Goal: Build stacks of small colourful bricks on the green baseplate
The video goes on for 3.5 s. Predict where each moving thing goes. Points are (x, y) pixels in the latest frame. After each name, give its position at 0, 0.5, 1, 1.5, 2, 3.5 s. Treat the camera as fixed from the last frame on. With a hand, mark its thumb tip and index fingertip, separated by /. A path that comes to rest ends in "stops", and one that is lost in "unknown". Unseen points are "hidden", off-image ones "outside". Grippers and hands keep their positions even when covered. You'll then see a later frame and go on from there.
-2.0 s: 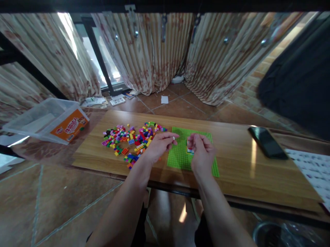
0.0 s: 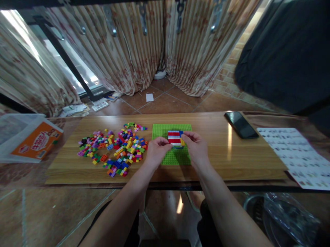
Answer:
left hand: (172, 146)/(170, 145) (171, 148)/(170, 147) (161, 145)/(165, 142) (166, 142)/(168, 146) (167, 146)/(168, 143) (168, 145)/(169, 145)

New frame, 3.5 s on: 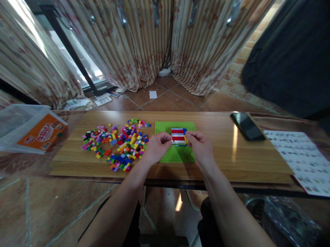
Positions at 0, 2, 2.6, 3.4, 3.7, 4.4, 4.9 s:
left hand: (172, 143)/(173, 142) (175, 142)/(174, 143) (175, 143)/(176, 144) (175, 143)/(175, 144) (174, 142)/(172, 140) (176, 141)/(174, 141) (168, 136)/(168, 141)
right hand: (186, 134)/(185, 134) (185, 134)/(183, 135) (182, 137)/(180, 137) (186, 135)/(184, 134) (183, 137)/(185, 132) stops

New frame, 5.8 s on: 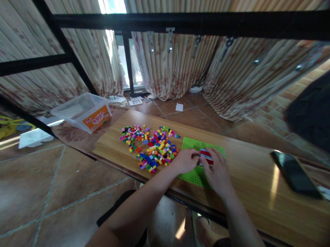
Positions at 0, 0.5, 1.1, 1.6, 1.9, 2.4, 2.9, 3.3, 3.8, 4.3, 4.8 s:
left hand: (198, 158)/(202, 159) (195, 165)/(200, 162) outside/(62, 231) outside outside unknown
right hand: (203, 158)/(207, 148) (201, 156)/(203, 150) (203, 165)/(206, 158) (206, 177)/(211, 168) (207, 180)/(211, 169) (233, 183)/(228, 167) (254, 208)/(246, 193) (180, 201)/(177, 192) (157, 166)/(160, 162) (158, 164)/(159, 158) (161, 159)/(159, 155)

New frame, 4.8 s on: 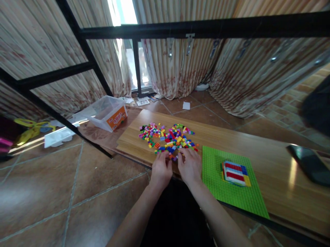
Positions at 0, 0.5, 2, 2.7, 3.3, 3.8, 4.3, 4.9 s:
left hand: (169, 162)/(171, 154) (164, 161)/(166, 154) (172, 205)/(178, 204) (173, 205)/(179, 204) (174, 206)/(179, 205) (171, 211)/(178, 209) (171, 211)/(178, 209) (159, 169)/(161, 163)
right hand: (180, 153)/(178, 150) (170, 151)/(171, 150) (233, 169)/(225, 163) (233, 165)/(227, 161) (232, 165)/(226, 160) (257, 167)/(249, 160) (184, 170)/(188, 164) (188, 162)/(189, 155)

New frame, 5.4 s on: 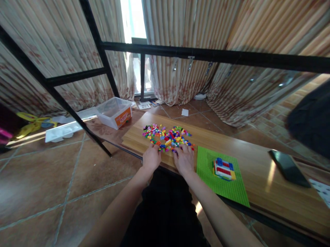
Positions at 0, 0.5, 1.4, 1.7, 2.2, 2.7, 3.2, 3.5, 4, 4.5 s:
yellow brick: hidden hidden hidden hidden (192, 173) (214, 193) (239, 210) (255, 223) (253, 189) (226, 160)
narrow white brick: hidden hidden hidden (175, 140) (190, 163) (201, 179) hidden hidden hidden hidden
left hand: (160, 151)/(160, 150) (166, 155)/(167, 151) (164, 156)/(167, 152) (166, 153)/(167, 150) (185, 158)/(191, 160) (198, 172)/(206, 177) (240, 212)/(231, 217) (259, 228)/(243, 229) (247, 196)/(237, 198) (217, 158)/(217, 160)
right hand: (175, 152)/(174, 150) (169, 145)/(168, 141) (168, 142)/(166, 142) (178, 141)/(176, 139) (190, 164)/(188, 162) (214, 185)/(206, 178) (238, 205)/(229, 196) (247, 227)/(242, 209) (251, 193)/(246, 182) (225, 163)/(223, 157)

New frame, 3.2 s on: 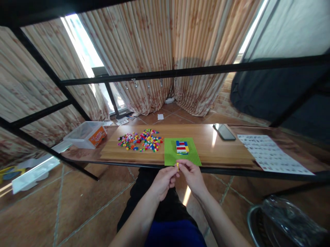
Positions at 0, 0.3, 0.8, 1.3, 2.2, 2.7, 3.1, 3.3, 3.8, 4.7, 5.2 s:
yellow brick: (177, 165) (182, 167) (189, 152) (180, 142) hidden hidden hidden (179, 142) stops
narrow white brick: hidden hidden hidden hidden hidden (172, 142) (175, 144) (179, 147) (185, 144) hidden hidden
left hand: (178, 167)/(179, 174) (184, 169)/(183, 176) (183, 156)/(183, 162) (174, 142)/(174, 144) (180, 143)/(178, 143) (167, 134)/(174, 138) (173, 137)/(179, 139) (180, 145)/(182, 141) (181, 146)/(184, 147) (182, 142)/(178, 140) (179, 142)/(175, 140)
right hand: (179, 164)/(177, 162) (183, 174)/(181, 165) (190, 155)/(189, 150) (181, 144)/(180, 141) (180, 146)/(179, 142) (176, 147)/(175, 141) (177, 148)/(175, 143) (179, 150)/(177, 145) (184, 148)/(184, 144) (181, 145)/(179, 142) (181, 146)/(181, 142)

